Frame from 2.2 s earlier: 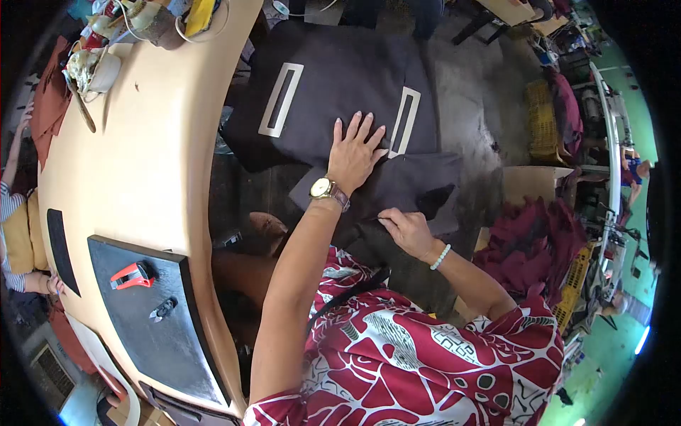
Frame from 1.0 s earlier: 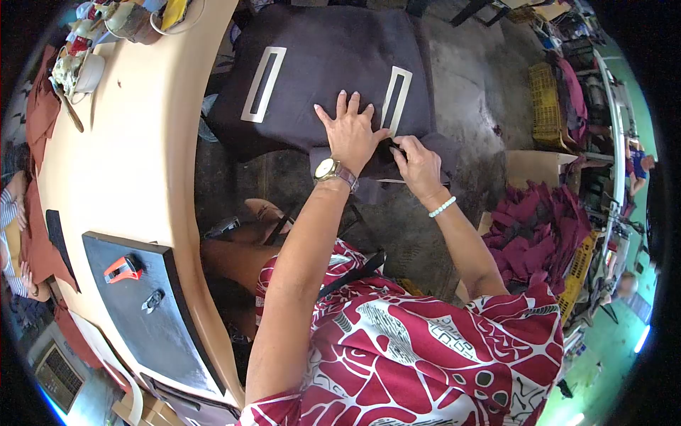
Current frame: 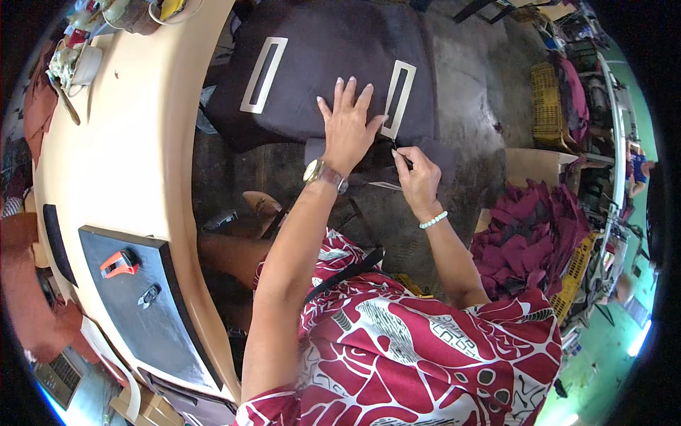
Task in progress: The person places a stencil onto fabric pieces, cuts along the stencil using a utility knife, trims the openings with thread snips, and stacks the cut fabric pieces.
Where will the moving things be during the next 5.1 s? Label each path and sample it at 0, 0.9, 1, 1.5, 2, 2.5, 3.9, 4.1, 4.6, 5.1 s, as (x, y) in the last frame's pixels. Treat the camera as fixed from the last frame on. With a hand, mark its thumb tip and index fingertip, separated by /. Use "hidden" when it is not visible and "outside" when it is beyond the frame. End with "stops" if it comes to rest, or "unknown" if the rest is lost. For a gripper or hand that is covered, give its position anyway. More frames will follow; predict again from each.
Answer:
dark fabric panel with white stencil: (383, 165) (386, 167) (385, 168) (362, 187) (271, 280) (237, 403) (185, 401) (174, 388) (187, 394) (180, 389)
left hand: (379, 112)/(368, 96) (388, 137)/(382, 136) (385, 135)/(378, 135) (363, 167)/(355, 154) (257, 302)/(254, 286) (258, 399)/(247, 387) (189, 376)/(166, 378) (190, 375)/(167, 376) (204, 378)/(181, 383) (199, 368)/(178, 373)
right hand: (397, 154)/(402, 153) (389, 159)/(392, 158) (388, 164)/(390, 164) (380, 172)/(385, 172) (278, 253)/(270, 188) (234, 411)/(210, 417) (142, 349)/(113, 339) (129, 317)/(106, 300) (170, 332)/(148, 325) (169, 395)/(158, 391)

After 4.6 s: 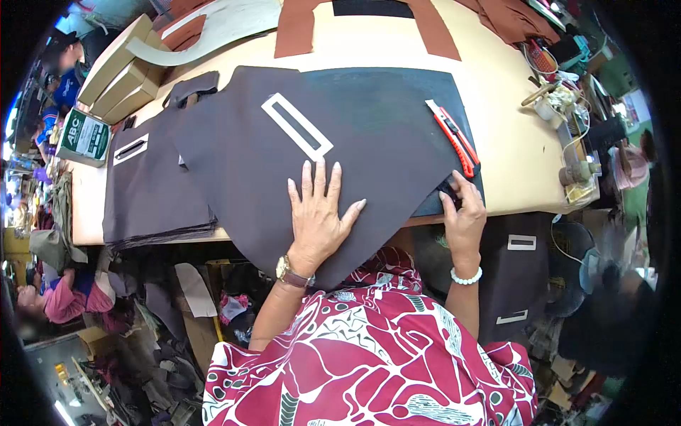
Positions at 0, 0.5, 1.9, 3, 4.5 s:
dark fabric panel with white stencil: (309, 165) (321, 159) (274, 161) (281, 161) (286, 165)
red utility knife: (454, 140) (454, 140) (325, 128) (307, 114) (362, 161)
left hand: (359, 203)/(336, 165) (389, 205)/(365, 171) (337, 161)/(285, 118) (340, 165)/(288, 118) (341, 165)/(286, 118)
right hand: (447, 195)/(455, 175) (471, 211)/(472, 199) (337, 141)/(328, 119) (321, 118)/(320, 110) (385, 180)/(377, 155)

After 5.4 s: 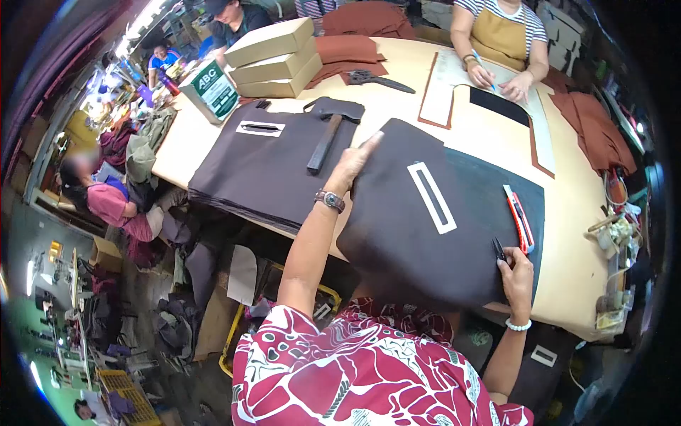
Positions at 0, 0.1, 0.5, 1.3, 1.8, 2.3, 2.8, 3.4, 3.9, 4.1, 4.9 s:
dark fabric panel with white stencil: (415, 218) (412, 215) (409, 220) (421, 220) (426, 217) (423, 215) (420, 217) (424, 214) (435, 217) (434, 217) (437, 224)
black thread snips: (500, 251) (498, 247) (437, 213) (438, 247) (451, 244) (446, 240) (441, 239) (444, 245) (449, 242) (447, 243) (446, 256)
left hand: (378, 139)/(379, 151) (391, 171)/(370, 146) (396, 169)/(403, 179) (423, 206)/(419, 205) (429, 202)/(431, 198) (430, 209)/(427, 194) (429, 212)/(428, 203) (429, 208)/(429, 199) (438, 221)/(438, 208) (439, 220)/(438, 209) (438, 218)/(440, 219)
right hand: (502, 262)/(507, 254) (503, 255)/(506, 250) (442, 205)/(436, 197) (441, 247)/(432, 238) (455, 234)/(449, 237) (455, 232)/(451, 240) (451, 229)/(449, 236) (453, 236)/(452, 242) (456, 234)/(457, 238) (454, 234)/(456, 239) (458, 245)/(451, 251)

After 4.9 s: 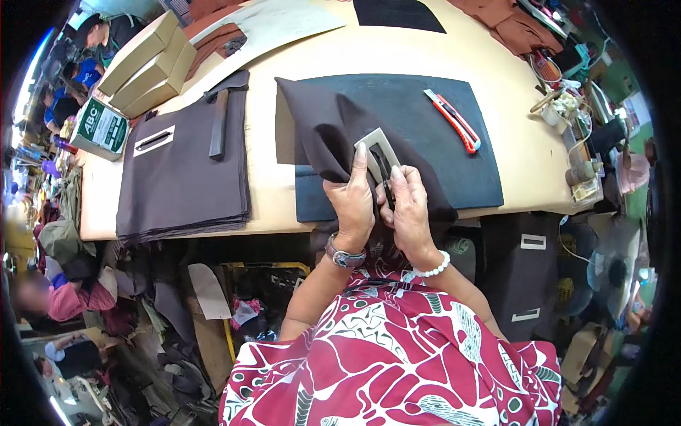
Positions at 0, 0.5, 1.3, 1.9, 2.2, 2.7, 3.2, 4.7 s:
dark fabric panel with white stencil: (362, 154) (369, 155) (359, 159) (352, 165) (335, 173) (311, 181) (274, 215) (331, 157)
black thread snips: (386, 186) (397, 182) (453, 160) (459, 173) (459, 173) (459, 173) (459, 173) (409, 181)
left hand: (360, 148)/(363, 148) (373, 154)/(368, 145) (346, 145)/(348, 139) (354, 162)/(355, 153) (324, 149)/(322, 136) (268, 165)/(193, 148) (237, 195)/(234, 174) (356, 139)/(355, 128)
right hand: (396, 168)/(391, 177) (402, 165)/(402, 171) (449, 163)/(456, 153) (367, 158)/(371, 154) (348, 111)/(352, 99) (378, 174)/(375, 165) (429, 110)/(421, 103) (402, 154)/(388, 138)

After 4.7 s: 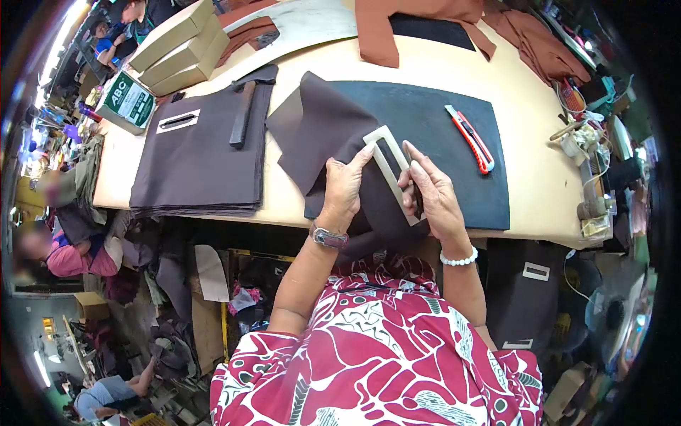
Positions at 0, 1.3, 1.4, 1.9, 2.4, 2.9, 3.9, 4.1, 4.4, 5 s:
dark fabric panel with white stencil: (346, 160) (363, 157) (362, 158) (367, 161) (372, 168) (371, 161) (382, 162) (375, 163) (380, 173) (368, 186)
black thread snips: (416, 192) (411, 178) (412, 178) (421, 187) (418, 187) (414, 195) (480, 191) (477, 188) (483, 201) (483, 201)
left hand: (372, 146)/(373, 135) (389, 154)/(389, 144) (388, 151)/(390, 144) (397, 157)/(395, 145) (396, 165)/(399, 157) (395, 157)/(393, 151) (400, 157)/(397, 147) (395, 159)/(391, 147) (398, 168)/(396, 154) (384, 173)/(385, 166)
right hand: (414, 165)/(403, 148) (419, 170)/(419, 172) (419, 172)/(420, 173) (428, 178)/(427, 181) (422, 178)/(424, 178) (424, 191)/(421, 195) (476, 186)/(481, 185) (479, 191)/(486, 182) (417, 181)/(418, 171) (392, 139)/(393, 139)

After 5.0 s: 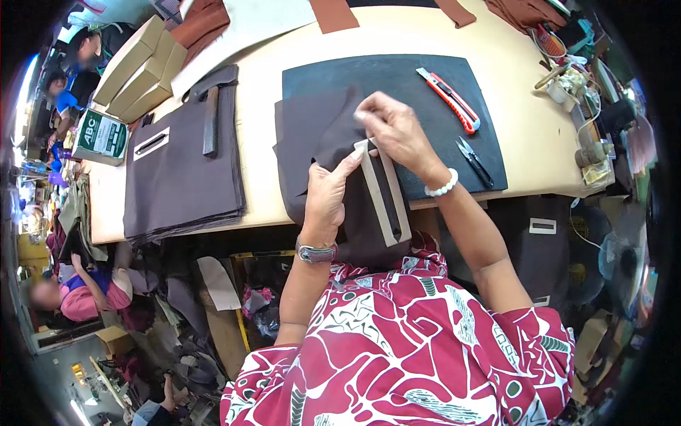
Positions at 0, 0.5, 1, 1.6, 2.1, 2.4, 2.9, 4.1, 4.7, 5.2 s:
dark fabric panel with white stencil: (346, 170) (337, 168) (343, 197) (347, 192) (347, 191) (342, 191) (335, 190) (325, 113) (373, 127) (376, 128)
left hand: (359, 153)/(359, 145) (318, 130)/(315, 119) (319, 166)/(315, 143) (373, 168)/(375, 159) (373, 168)/(373, 162) (337, 169)/(333, 162) (320, 173)/(306, 154) (365, 124)/(367, 113) (391, 176)/(386, 154) (381, 176)/(382, 168)
right hand: (362, 115)/(363, 115) (392, 187)/(393, 153) (407, 164)/(392, 129) (414, 172)/(407, 151) (391, 157)/(399, 122) (394, 159)/(407, 121) (353, 157)/(362, 117) (420, 62)/(443, 51) (413, 161)/(407, 145) (413, 175)/(409, 164)

